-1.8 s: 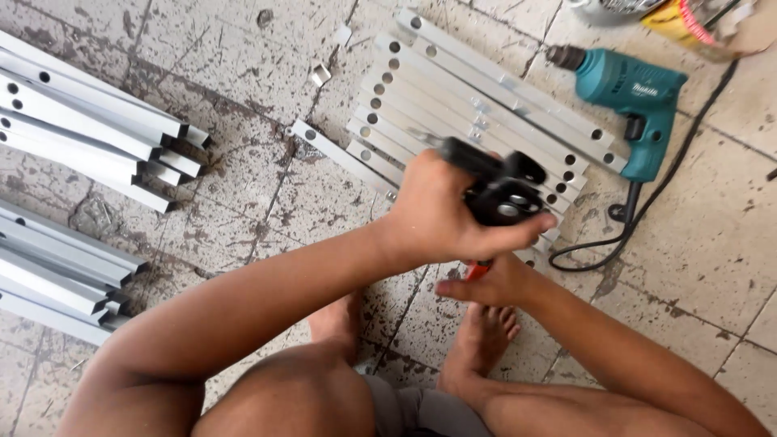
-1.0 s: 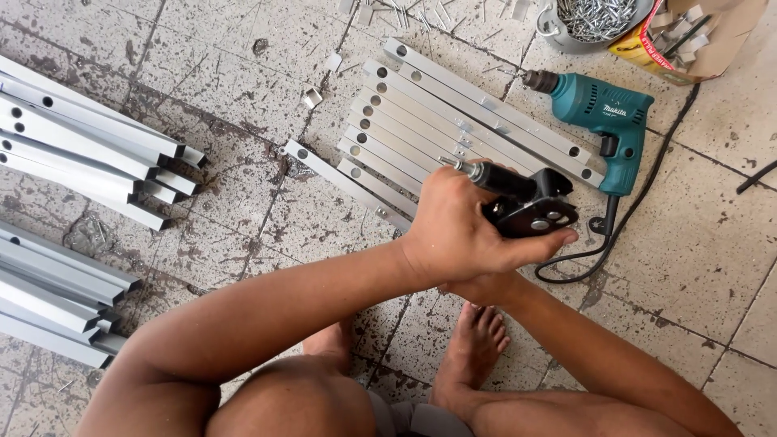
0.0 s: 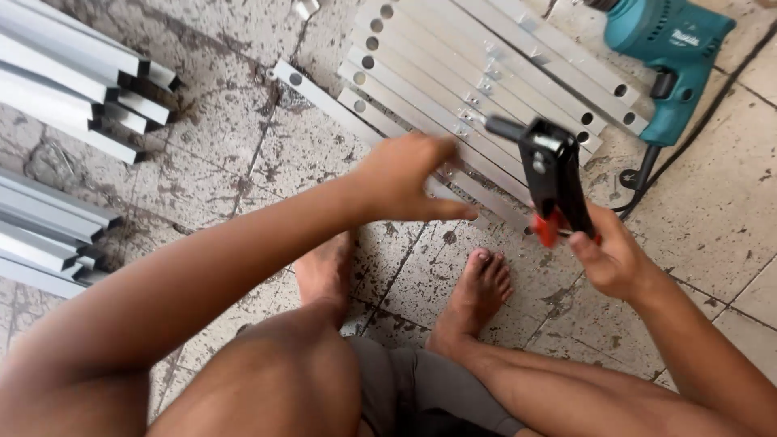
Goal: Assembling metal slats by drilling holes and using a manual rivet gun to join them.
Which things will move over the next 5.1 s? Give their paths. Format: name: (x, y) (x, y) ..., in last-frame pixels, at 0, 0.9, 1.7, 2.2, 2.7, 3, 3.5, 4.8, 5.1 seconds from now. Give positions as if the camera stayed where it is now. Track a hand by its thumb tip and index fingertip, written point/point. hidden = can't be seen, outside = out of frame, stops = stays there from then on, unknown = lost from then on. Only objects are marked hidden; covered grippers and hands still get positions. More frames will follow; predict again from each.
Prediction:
black rivet gun with orange handles: (554, 176) (501, 207) (505, 200) (522, 189) (516, 189) (521, 184) (525, 176) (497, 178) (494, 190)
short aluminium slat with holes: (461, 170) (461, 170) (461, 170) (461, 170) (461, 170) (461, 170) (461, 170) (448, 154) (436, 153)
left hand: (478, 217)/(459, 171) (403, 215)/(398, 198) (511, 191)/(501, 197) (490, 149)/(530, 171) (479, 152)/(520, 174) (505, 146)/(507, 182) (510, 129)/(518, 166) (501, 145)/(506, 177) (481, 153)/(487, 176)
right hand: (573, 240)/(531, 218) (529, 239)/(531, 223) (532, 216)/(528, 214) (531, 247)/(549, 240) (520, 250)/(540, 253) (555, 262)/(538, 242) (525, 262)/(530, 261) (480, 249)/(483, 249) (532, 281)/(503, 243)

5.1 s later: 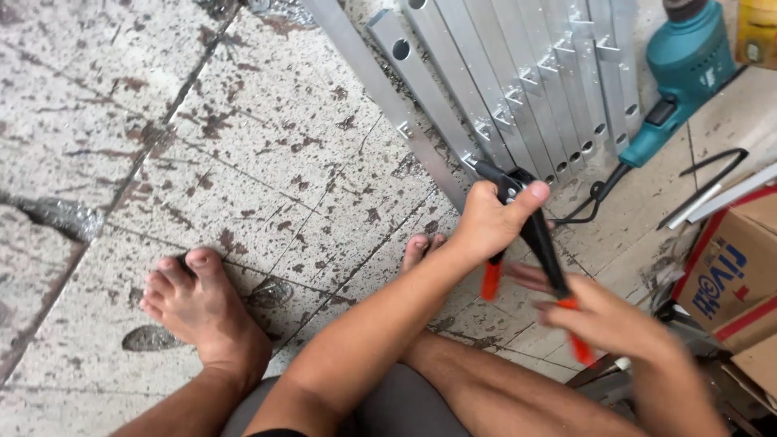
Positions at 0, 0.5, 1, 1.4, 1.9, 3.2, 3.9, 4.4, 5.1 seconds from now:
black rivet gun with orange handles: (528, 218) (530, 220) (523, 213) (514, 211) (519, 225) (556, 220) (507, 204) (627, 201) (559, 314)
short aluminium slat with holes: (459, 146) (462, 149) (462, 147) (459, 152) (460, 149) (414, 135) stops
left hand: (546, 186)/(530, 205) (552, 197)/(530, 215) (555, 197)/(532, 228) (543, 189)/(538, 225) (536, 185)/(536, 221) (606, 280)/(583, 232) (535, 239)/(504, 219) (632, 236)/(599, 187) (548, 280)/(534, 307)
right hand: (542, 319)/(508, 266) (529, 308)/(516, 280) (474, 300)/(472, 253) (474, 274)/(476, 272) (475, 285)/(488, 287) (537, 294)/(538, 294) unknown

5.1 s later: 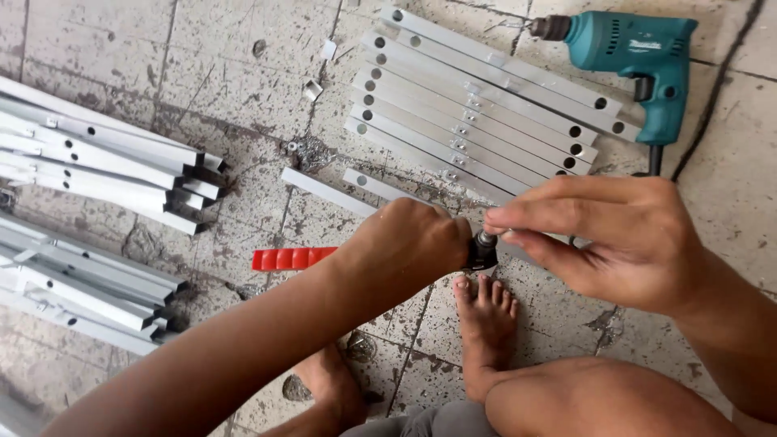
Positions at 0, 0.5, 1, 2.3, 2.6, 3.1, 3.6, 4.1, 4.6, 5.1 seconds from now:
black rivet gun with orange handles: (467, 252) (463, 253) (478, 247) (539, 168) (537, 163) (504, 166) (519, 172) (508, 179) (521, 179) (525, 175)
small silver rivet: (488, 228) (474, 233) (499, 226) (486, 131) (479, 115) (436, 105) (445, 132) (438, 132) (447, 136) (455, 136)
left hand: (436, 226)/(429, 247) (429, 240)/(420, 250) (438, 219)/(437, 240) (557, 205)/(500, 188) (564, 198)/(421, 101) (521, 190)/(441, 82) (529, 191)/(439, 106) (509, 204)/(428, 108) (519, 206)/(428, 109) (532, 203)/(435, 102)
right hand: (501, 243)/(496, 214) (483, 240)/(472, 213) (522, 231)/(498, 213) (455, 282)/(454, 245) (423, 279)/(411, 243) (466, 285)/(442, 242) (471, 271)/(468, 266) (488, 269)/(476, 259) (541, 242)/(477, 262) (550, 201)/(502, 241)

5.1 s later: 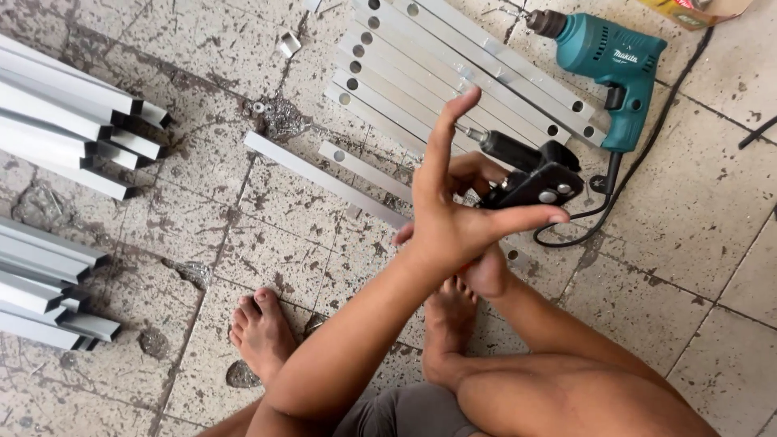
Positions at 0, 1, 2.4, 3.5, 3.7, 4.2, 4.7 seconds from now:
black rivet gun with orange handles: (534, 182) (328, 217) (406, 179) (506, 204) (499, 197) (494, 194) (494, 183)
small silver rivet: (467, 131) hidden (343, 133) (440, 165) (435, 162) hidden hidden
left hand: (558, 215)/(471, 95) (305, 234)/(257, 211) (432, 198)/(337, 125) (420, 180)/(410, 158) (415, 190)/(414, 157) (412, 187)/(415, 155) (418, 184)/(419, 171)
right hand: (542, 207)/(487, 241) (372, 272)/(388, 280) (390, 269)/(383, 244) (536, 235)/(516, 225) (524, 221)/(510, 231) (521, 220)/(508, 217) (518, 205)/(528, 227)

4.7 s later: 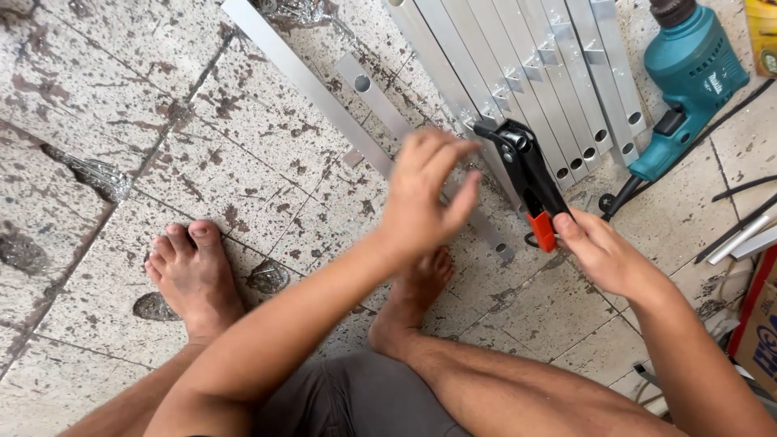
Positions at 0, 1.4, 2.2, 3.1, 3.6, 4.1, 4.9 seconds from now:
black rivet gun with orange handles: (531, 176) (538, 182) (548, 175) (561, 213) (482, 228) (413, 268) (378, 263)
left hand: (476, 168)/(481, 151) (524, 149)/(556, 188) (581, 171)/(573, 191) (562, 234)/(525, 205) (438, 207)/(429, 219) (385, 255)/(354, 268) (324, 245)/(314, 258)
right hand: (559, 218)/(540, 231) (548, 260)/(542, 236) (529, 248)/(537, 238) outside unknown

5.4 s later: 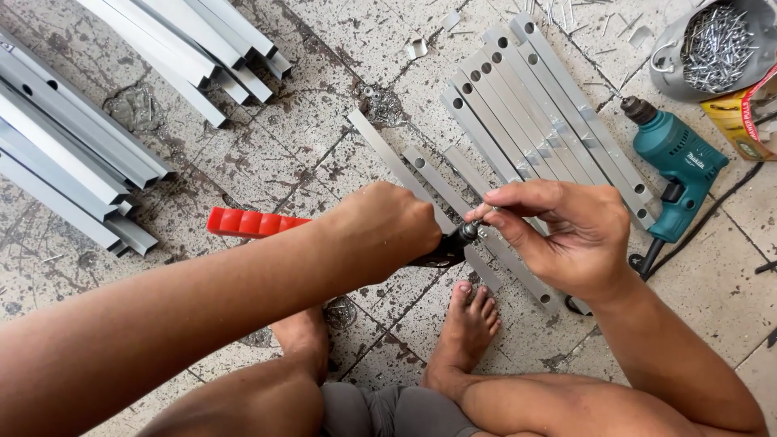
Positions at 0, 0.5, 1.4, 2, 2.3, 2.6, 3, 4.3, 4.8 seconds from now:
black rivet gun with orange handles: (435, 250) (423, 257) (499, 127) (449, 154) (456, 166) (391, 186) (352, 227) (445, 251) (465, 205)
small silver rivet: (480, 221) (463, 236) hidden hidden hidden hidden hidden hidden hidden
small silver rivet: hidden hidden hidden hidden hidden hidden hidden (490, 221) (458, 159)
left hand: (399, 240)/(399, 244) (398, 249)/(386, 246) (539, 171)/(462, 145) (473, 186)/(421, 166) (446, 214)/(426, 170) (382, 216)/(371, 193) (347, 243)/(333, 231) (409, 241)/(409, 248) (477, 247)/(440, 208)
right hand: (480, 219)/(487, 196) (469, 240)/(470, 227) (404, 232)/(422, 238) (393, 244)/(412, 244) (386, 270)/(377, 252) (409, 282)/(394, 249) (726, 59)/(717, 58) (495, 217)/(487, 214) (512, 292)/(469, 170)

